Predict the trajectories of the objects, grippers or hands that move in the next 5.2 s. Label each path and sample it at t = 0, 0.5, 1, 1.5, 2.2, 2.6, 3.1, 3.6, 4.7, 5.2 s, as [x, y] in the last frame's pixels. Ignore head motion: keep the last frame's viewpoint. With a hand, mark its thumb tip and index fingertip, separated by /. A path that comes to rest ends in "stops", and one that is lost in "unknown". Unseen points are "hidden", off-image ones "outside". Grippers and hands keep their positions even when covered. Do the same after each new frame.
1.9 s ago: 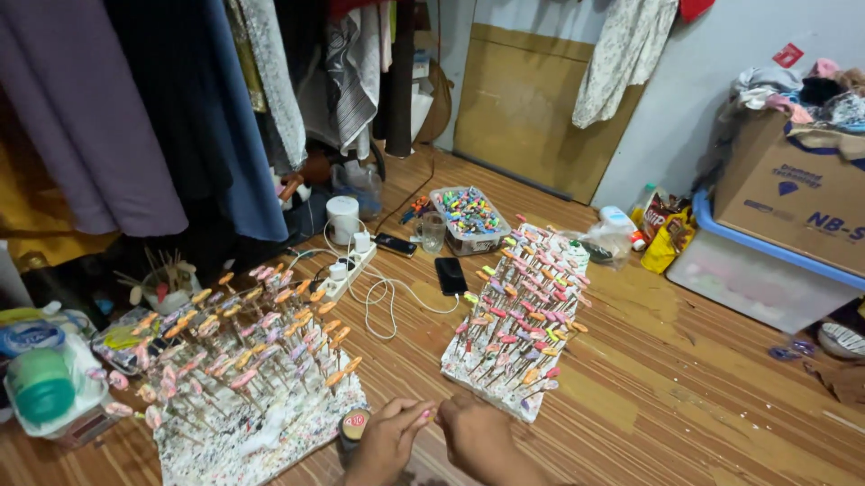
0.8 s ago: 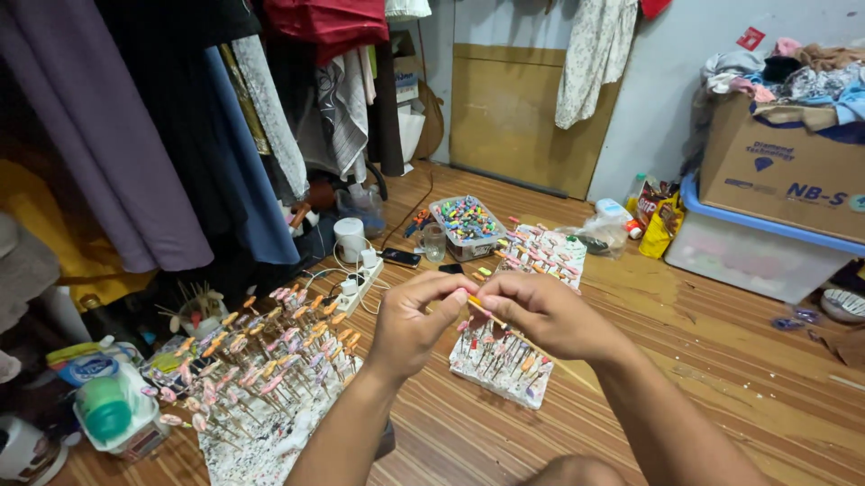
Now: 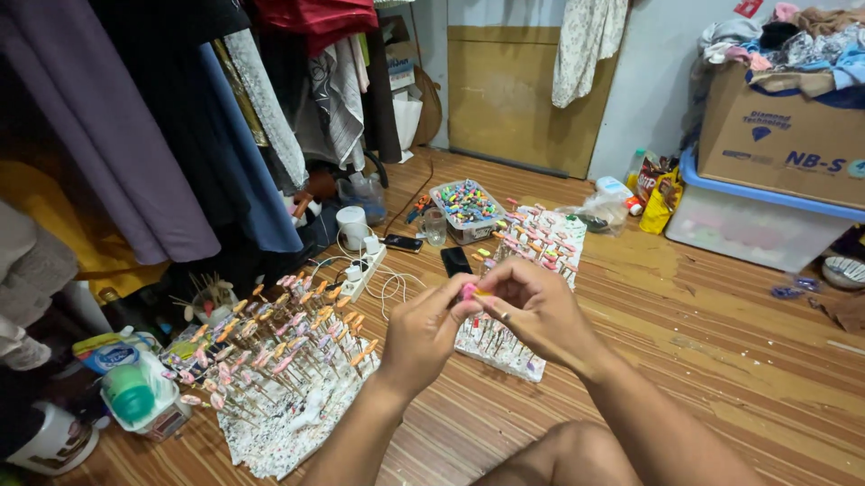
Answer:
thin yellow hand tool: [482, 294] [467, 311] [453, 325] [436, 391] [440, 403] [446, 415] [451, 399] [452, 387] [456, 384] [482, 379]
pink miniature shoe shell: [468, 290] [449, 328] [410, 347] [425, 377] [434, 390] [436, 398] [424, 391] [434, 390] [444, 390] [465, 386]
wooden stick with dark shoe mold: [504, 317] [445, 372] [363, 349] [409, 367] [456, 386] [448, 382] [442, 352] [412, 369] [403, 364] [413, 417]
left hand: [479, 307]/[478, 278] [450, 331]/[457, 310] [406, 350]/[415, 335] [428, 384]/[424, 374] [439, 392]/[432, 387] [436, 397]/[438, 394] [433, 391]/[419, 395] [421, 394]/[414, 389] [429, 384]/[431, 371] [422, 387]/[426, 390]
right hand: [477, 304]/[479, 292] [466, 316]/[452, 313] [460, 325]/[449, 330] [428, 401]/[425, 369] [438, 405]/[436, 380] [430, 419]/[447, 413] [426, 408]/[439, 395] [438, 397]/[426, 385] [445, 389]/[439, 383] [468, 387]/[467, 382]

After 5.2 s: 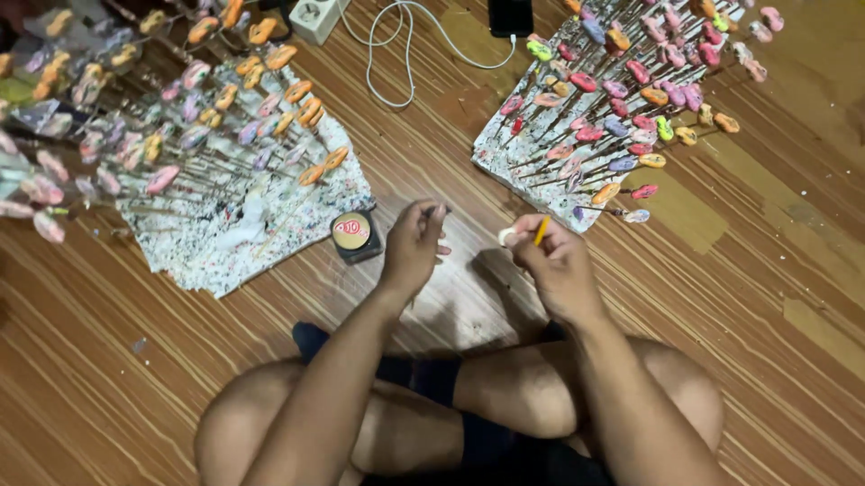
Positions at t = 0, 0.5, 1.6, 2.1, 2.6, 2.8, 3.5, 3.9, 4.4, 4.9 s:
thin yellow hand tool: [539, 235] [514, 209] [488, 229] [508, 213] [511, 210] [520, 202] [536, 210] [520, 213] [510, 202] [480, 207]
pink miniature shoe shell: [508, 238] [485, 210] [473, 217] [471, 200] [471, 198] [461, 189] [478, 198] [470, 197] [461, 196] [448, 186]
wooden stick with dark shoe mold: [420, 274] [443, 274] stops
left hand: [438, 209]/[442, 209] [451, 239]/[438, 225] [467, 212]/[469, 204] [465, 206]/[467, 195] [463, 203]/[467, 194] [451, 194]/[452, 184] [465, 202]/[469, 196] [455, 198]/[460, 192] [462, 206]/[463, 185] [457, 200]/[450, 173]
right hand: [513, 242]/[513, 231] [488, 215]/[489, 204] [483, 209]/[476, 218] [469, 218]/[470, 209] [473, 210]/[476, 194] [481, 204]/[485, 190] [486, 207]/[500, 194] [481, 211]/[487, 188] [479, 204]/[485, 169] [470, 208]/[467, 186]

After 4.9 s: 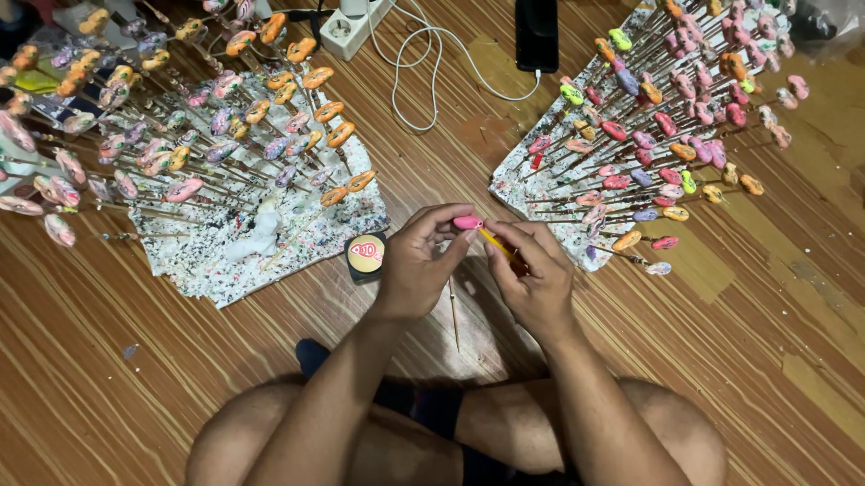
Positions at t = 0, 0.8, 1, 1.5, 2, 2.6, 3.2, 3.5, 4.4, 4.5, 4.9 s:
thin yellow hand tool: [499, 246] [501, 237] [519, 225] [506, 245] [513, 243] [500, 240] [605, 215] [603, 218] [522, 254] [517, 259] [484, 262]
pink miniature shoe shell: [468, 221] [476, 231] [470, 231] [476, 233] [476, 238] [441, 211] hidden hidden [416, 224] stops
orange and white miniature shoe shell: [587, 200] [587, 200] [587, 200] [587, 200] [587, 200] [587, 200] [587, 200] [583, 196] [484, 243] [480, 246] [441, 216]
left hand: [476, 236]/[471, 209] [482, 244]/[478, 224] [474, 242]/[473, 228] [483, 246]/[478, 224] [473, 239]/[472, 229] [433, 205]/[432, 190] [429, 207]/[427, 192] [427, 205]/[425, 190] [494, 269]/[493, 226] [485, 257]/[488, 236] [444, 223]/[452, 204]
right hand: [488, 246]/[488, 224] [497, 239]/[493, 222] [517, 231]/[513, 210] [483, 242]/[481, 223] [482, 243]/[481, 238] [475, 245]/[485, 215] [582, 220]/[592, 186] [579, 209]/[592, 186] [486, 251]/[495, 227] [485, 255]/[499, 225] [488, 266]/[481, 244]

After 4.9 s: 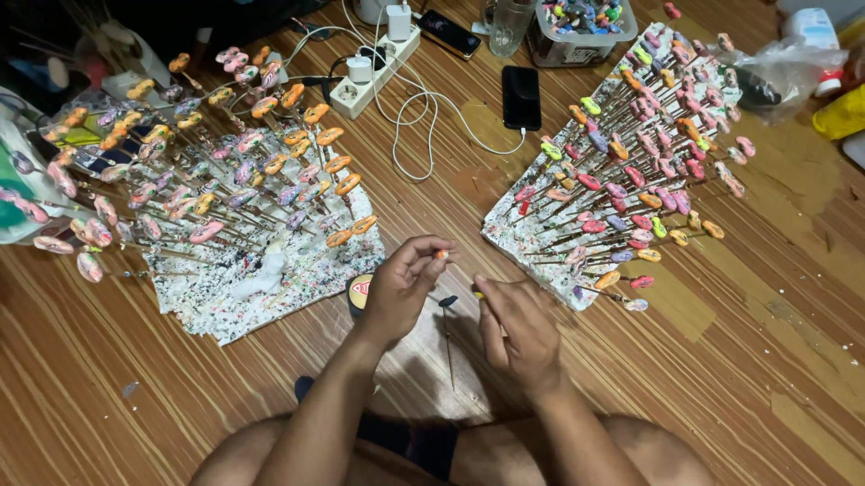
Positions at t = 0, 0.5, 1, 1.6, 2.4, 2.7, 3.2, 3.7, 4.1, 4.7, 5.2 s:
thin yellow hand tool: [480, 296] [478, 275] [476, 278] [478, 283] [462, 285] [465, 284] [466, 287] [470, 291] [476, 301] [477, 292] [479, 288]
orange and white miniature shoe shell: [441, 254] [461, 269] [462, 274] [464, 274] [452, 273] [455, 272] [457, 279] [460, 285] [470, 292] [467, 285] [470, 271]
wooden stick with tan shoe mold: hidden [494, 241] [512, 263] [551, 355] [564, 305] [557, 295] [538, 338] [520, 379] [524, 389] [554, 376] [580, 296]
left hand: [443, 260]/[450, 243] [471, 280]/[469, 255] [470, 285]/[471, 262] [462, 281]/[476, 265] [455, 282]/[464, 262] [459, 282]/[468, 263] [447, 283]/[467, 268] [452, 289]/[472, 272] [464, 301]/[481, 287] [465, 290]/[478, 279] [467, 281]/[473, 259]
right hand: [484, 300]/[477, 279] [487, 281]/[487, 276] [485, 287]/[479, 278] [486, 291]/[480, 287] [474, 299]/[465, 288] [476, 299]/[468, 292] [475, 301]/[468, 301] [479, 301]/[476, 295] [479, 310]/[471, 321] [488, 299]/[480, 294] [481, 289]/[483, 278]

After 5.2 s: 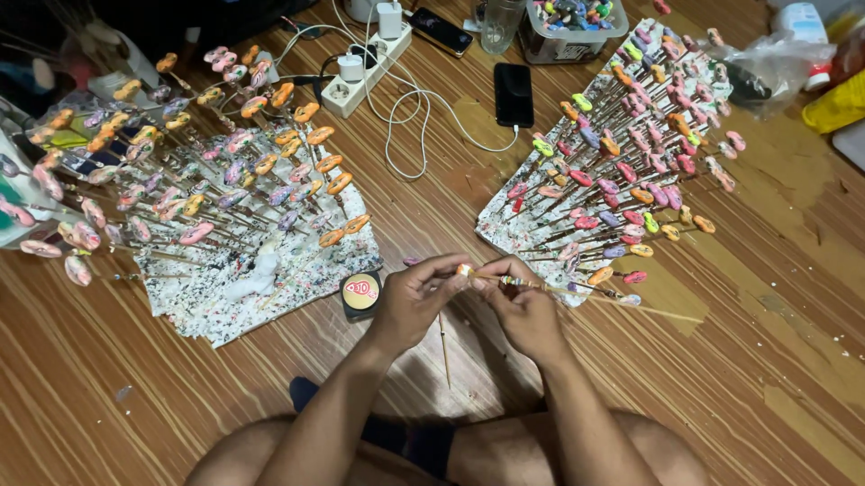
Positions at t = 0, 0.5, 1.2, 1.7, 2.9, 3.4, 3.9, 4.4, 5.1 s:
thin yellow hand tool: [475, 287] [477, 283] [475, 288] [474, 293] [485, 304] [485, 310] [496, 311] [507, 311] [522, 285]
orange and white miniature shoe shell: [465, 270] [467, 281] [469, 302] [456, 274] [471, 289] [469, 291] [473, 287] [483, 290] [484, 276]
wooden stick with tan shoe mold: [574, 294] [531, 301] [501, 332] hidden [479, 296] [476, 276] [580, 264] [483, 269] [469, 202]
left hand: [462, 281]/[468, 258] [475, 297]/[478, 271] [480, 312]/[489, 287] [459, 286]/[461, 266] [470, 293]/[473, 283] [470, 298]/[473, 285] [469, 276]/[459, 273] [442, 293]/[446, 289] [370, 322]/[373, 278]
right hand: [476, 289]/[478, 277] [477, 294]/[479, 279] [481, 297]/[475, 299] [459, 296]/[458, 267] [465, 301]/[490, 311] [463, 305]/[486, 317] [458, 293]/[479, 301] [482, 299]/[469, 270] [489, 282]/[480, 264]

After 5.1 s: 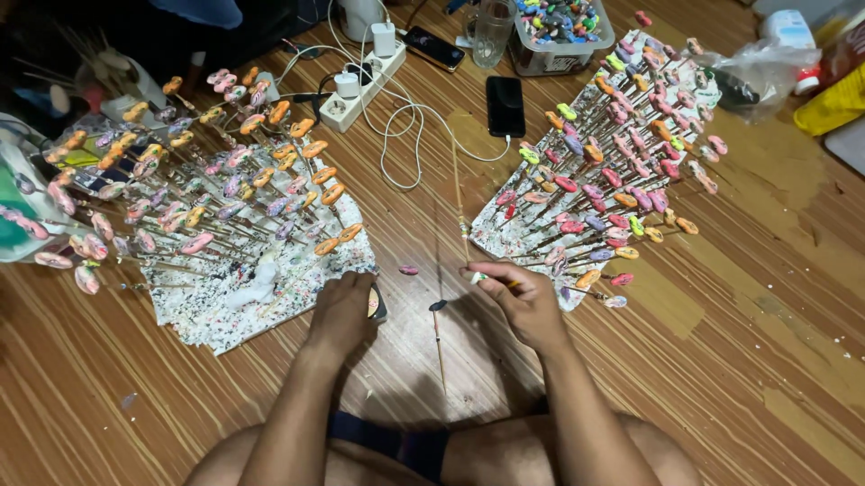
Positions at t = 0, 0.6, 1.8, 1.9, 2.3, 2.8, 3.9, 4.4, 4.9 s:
small dark jar with round sticker lid: [372, 302] [416, 261] [439, 158] [443, 157] [430, 157] stops
thin yellow hand tool: [512, 285] [498, 277] [494, 271] [493, 274] [492, 285] [497, 301] [489, 305] [487, 290] [552, 267]
orange and white miniature shoe shell: [476, 277] [470, 271] [467, 265] [465, 266] [452, 283] [468, 290] [467, 296] [476, 273] [552, 247]
wooden stick with tan shoe mold: [459, 205] [462, 213] [474, 201] [471, 205] [448, 246] [450, 288] [443, 296] [446, 281] [381, 304]
left hand: [369, 326]/[372, 283] [423, 278]/[410, 231] [433, 176]/[428, 130] [437, 177]/[436, 136] [433, 306]/[429, 270] [471, 304]/[468, 284] [480, 316]/[475, 291] [465, 276]/[472, 258] [384, 237]/[393, 234]
right hand: [480, 282]/[472, 265] [474, 277]/[467, 263] [471, 272]/[462, 258] [467, 272]/[459, 256] [462, 293]/[453, 276] [482, 297]/[473, 285] [471, 299]/[471, 294] [485, 274]/[480, 268] [556, 246]/[552, 241]

